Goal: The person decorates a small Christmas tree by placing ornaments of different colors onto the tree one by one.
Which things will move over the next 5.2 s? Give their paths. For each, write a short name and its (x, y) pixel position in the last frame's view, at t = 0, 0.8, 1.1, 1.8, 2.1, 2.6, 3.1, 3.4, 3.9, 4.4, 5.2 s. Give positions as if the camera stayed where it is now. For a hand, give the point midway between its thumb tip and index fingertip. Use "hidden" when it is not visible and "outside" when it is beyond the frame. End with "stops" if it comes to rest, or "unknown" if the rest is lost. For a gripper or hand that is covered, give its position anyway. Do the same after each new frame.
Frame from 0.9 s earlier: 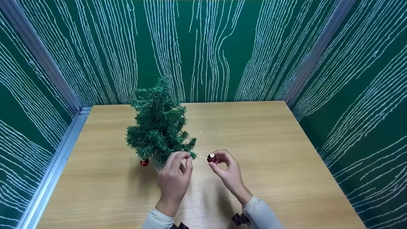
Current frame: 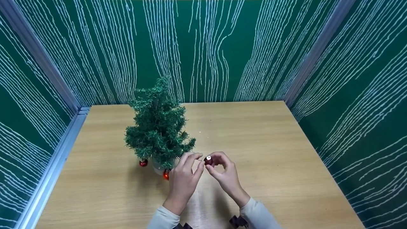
shiny red ball ornament: (209, 161) (205, 164) (204, 166) (201, 169) (199, 169) (198, 169) (198, 168) (196, 166) (194, 165) (193, 163) (191, 159)
left hand: (211, 157) (208, 161) (205, 161) (205, 162) (205, 161) (205, 160) (204, 159) (203, 157) (201, 154) (199, 151) (193, 146)
right hand: (215, 160) (212, 163) (211, 165) (207, 169) (206, 169) (205, 163) (205, 161) (205, 159) (202, 155) (200, 152) (197, 147)

